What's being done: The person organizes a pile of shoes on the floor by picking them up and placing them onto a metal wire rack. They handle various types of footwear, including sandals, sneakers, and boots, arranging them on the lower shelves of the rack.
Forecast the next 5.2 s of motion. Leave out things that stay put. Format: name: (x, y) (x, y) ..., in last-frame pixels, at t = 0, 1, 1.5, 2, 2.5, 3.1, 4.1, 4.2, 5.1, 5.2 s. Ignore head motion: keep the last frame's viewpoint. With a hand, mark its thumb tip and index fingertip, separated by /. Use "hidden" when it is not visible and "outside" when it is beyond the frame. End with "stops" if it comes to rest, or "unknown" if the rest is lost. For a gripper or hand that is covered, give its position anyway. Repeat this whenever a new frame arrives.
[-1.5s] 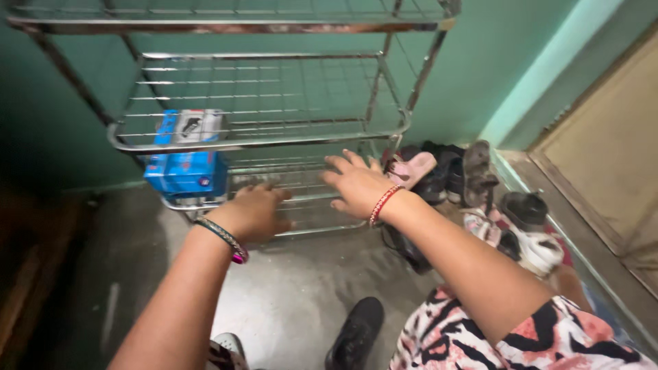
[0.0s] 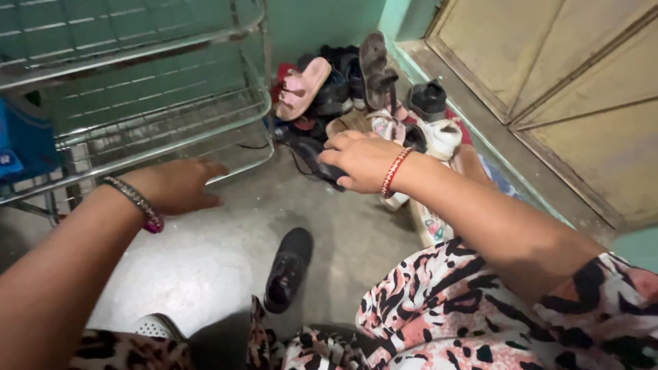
black lace-up shoe: (289, 269) (297, 282) (280, 247) (264, 246) (242, 232) (243, 238) stops
left hand: (218, 202)/(224, 171) (281, 285)/(293, 277) (260, 268)/(264, 253) (243, 271)/(245, 267) (226, 257)/(233, 244) (196, 200)/(199, 190) (239, 119)/(230, 91) (248, 124)/(240, 95) (330, 143)/(331, 124) (316, 158)/(319, 139)
right hand: (342, 185)/(323, 162) (315, 259)/(300, 252) (309, 254)/(295, 249) (312, 252)/(299, 247) (291, 238)/(273, 233) (315, 198)/(295, 176) (315, 116)/(306, 79) (335, 117)/(325, 79) (395, 123)/(390, 91) (394, 126)/(388, 99)

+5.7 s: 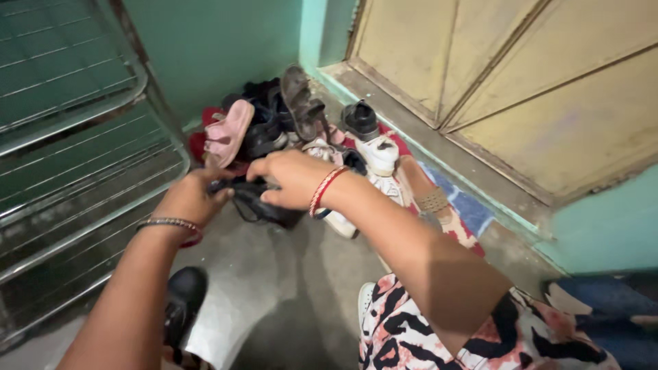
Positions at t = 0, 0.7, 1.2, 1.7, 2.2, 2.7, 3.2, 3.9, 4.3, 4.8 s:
black shoe with loose laces: (267, 206) (267, 206) (267, 206) (267, 206) (273, 203) (276, 219) (219, 238) (231, 233) (181, 232) (176, 235)
left hand: (231, 195)/(231, 176) (260, 192)/(258, 179) (277, 218)/(269, 216) (303, 209)/(298, 212) (308, 214)/(306, 214) (280, 212)/(271, 205) (213, 233)/(196, 216) (157, 235)/(152, 225) (155, 208)/(114, 183) (145, 209)/(132, 203)
right hand: (268, 198)/(255, 178) (315, 206)/(305, 188) (310, 207)/(297, 189) (322, 211)/(306, 195) (330, 203)/(314, 188) (298, 205)/(284, 187) (226, 254)/(196, 205) (232, 263)/(227, 225) (213, 289)/(198, 264) (211, 302)/(193, 285)

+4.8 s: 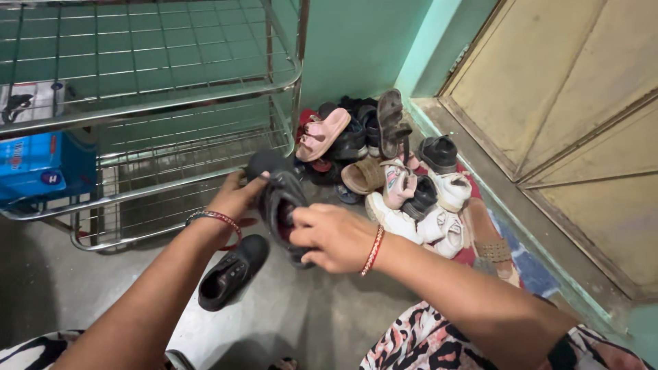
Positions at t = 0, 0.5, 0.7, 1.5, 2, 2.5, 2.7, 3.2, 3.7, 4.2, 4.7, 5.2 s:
black shoe with loose laces: (281, 206) (291, 210) (285, 229) (282, 207) (282, 211) (278, 216) (258, 224) (242, 238) (235, 231) (241, 218) (251, 201) (269, 178)
left hand: (268, 178)/(253, 171) (249, 165)/(255, 154) (262, 208)/(284, 190) (268, 217)/(264, 199) (266, 209)/(264, 206) (238, 162)/(240, 181) (223, 140)/(234, 156) (290, 218)/(292, 210) (287, 214)/(285, 211) (289, 216)/(282, 188) (276, 203)/(269, 184) (277, 220)/(281, 223)
right hand: (307, 263)/(300, 245) (316, 275)/(299, 262) (319, 273)/(297, 263) (321, 248)/(307, 235) (325, 245)/(312, 229) (329, 244)/(317, 229) (320, 254)/(306, 240) (316, 257)/(307, 244) (316, 249)/(301, 235) (321, 243)/(304, 229) (313, 243)/(302, 232) (312, 240)/(300, 228)

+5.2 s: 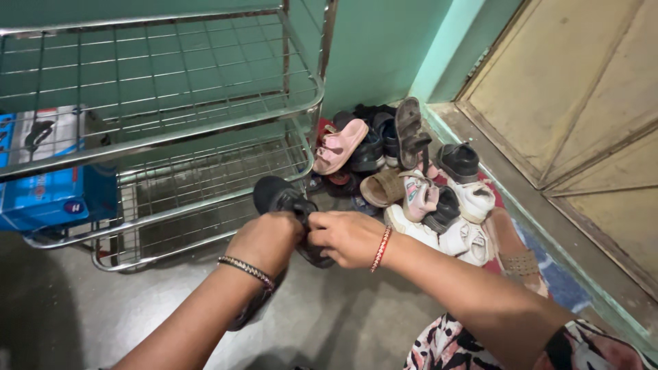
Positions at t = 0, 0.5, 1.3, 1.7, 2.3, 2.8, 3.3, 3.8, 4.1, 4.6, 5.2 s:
black lace-up shoe: (257, 302) (257, 302) (257, 302) (257, 302) (257, 302) (257, 302) (251, 296) (264, 285) (262, 285) (267, 282) (246, 246)
black shoe with loose laces: (295, 218) (290, 221) (290, 239) (295, 250) (293, 253) (199, 283) (174, 312) (183, 297) (191, 278) (185, 273) (178, 266)
left hand: (291, 236)/(295, 239) (297, 234)/(294, 234) (306, 277)/(289, 244) (287, 274)/(281, 227) (286, 281)/(280, 232) (210, 294)/(207, 260) (159, 335)/(168, 302) (171, 318)/(168, 288) (177, 302)/(171, 275) (178, 292)/(169, 263) (162, 291)/(165, 262)
right hand: (327, 257)/(315, 245) (324, 257)/(316, 248) (307, 265)/(303, 244) (299, 261)/(298, 235) (296, 258)/(294, 237) (228, 269)/(218, 248) (250, 308)/(243, 304) (235, 339)/(236, 317) (239, 323)/(238, 314) (248, 281)/(252, 257) (257, 249)/(238, 242)

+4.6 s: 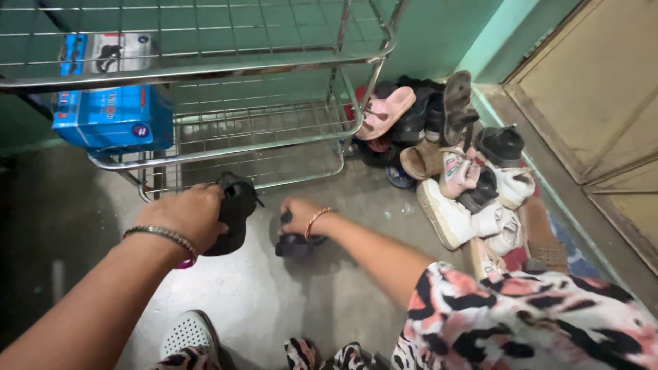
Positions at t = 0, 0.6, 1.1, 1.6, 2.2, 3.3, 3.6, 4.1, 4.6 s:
black lace-up shoe: (298, 236) (294, 199) (291, 191) (352, 174) (326, 143) (315, 155) (326, 133) (332, 130) (336, 127)
black shoe with loose laces: (230, 214) outside (263, 254) (357, 182) (318, 127) (318, 128) (325, 116) (325, 120) (330, 115)
left hand: (224, 230)/(216, 202) (211, 227)/(212, 200) (242, 209)/(244, 196) (300, 194)/(308, 184) (272, 185)/(275, 181) (288, 192)/(286, 184) (286, 176)/(280, 174) (296, 183)/(292, 176) (296, 183)/(295, 173)
right hand: (280, 233)/(284, 211) (300, 200)/(283, 190) (289, 201)/(274, 189) (356, 194)/(340, 192) (325, 185)/(316, 182) (318, 195)/(317, 192) (327, 175)/(327, 170) (328, 181)/(329, 170) (332, 182)/(334, 165)

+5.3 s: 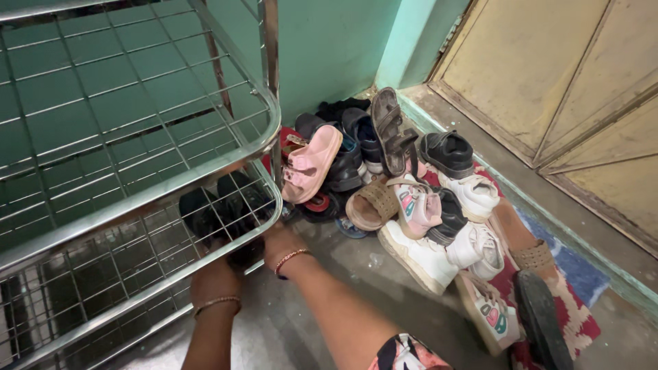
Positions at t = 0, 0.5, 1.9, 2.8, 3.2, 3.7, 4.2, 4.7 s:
black lace-up shoe: (245, 206) (241, 207) (208, 280) stops
black shoe with loose laces: (209, 222) (207, 227) (155, 323) stops
metal wire shoe rack: (132, 197) (132, 197) (54, 223) (20, 268) (44, 265) (59, 266) (84, 254) (101, 249)
left hand: (236, 268)/(227, 246) (237, 278)/(237, 252) (83, 315)/(99, 302) (48, 360)/(63, 352) (49, 361)/(69, 355) outside/(111, 352) outside/(85, 345) outside/(96, 349)
right hand: (269, 247)/(261, 225) (264, 255)/(259, 242) (217, 245)/(202, 262) (199, 258)/(197, 261) (207, 269)/(204, 275) (218, 296)/(226, 292) (221, 266)/(210, 281) (235, 251)/(221, 269)

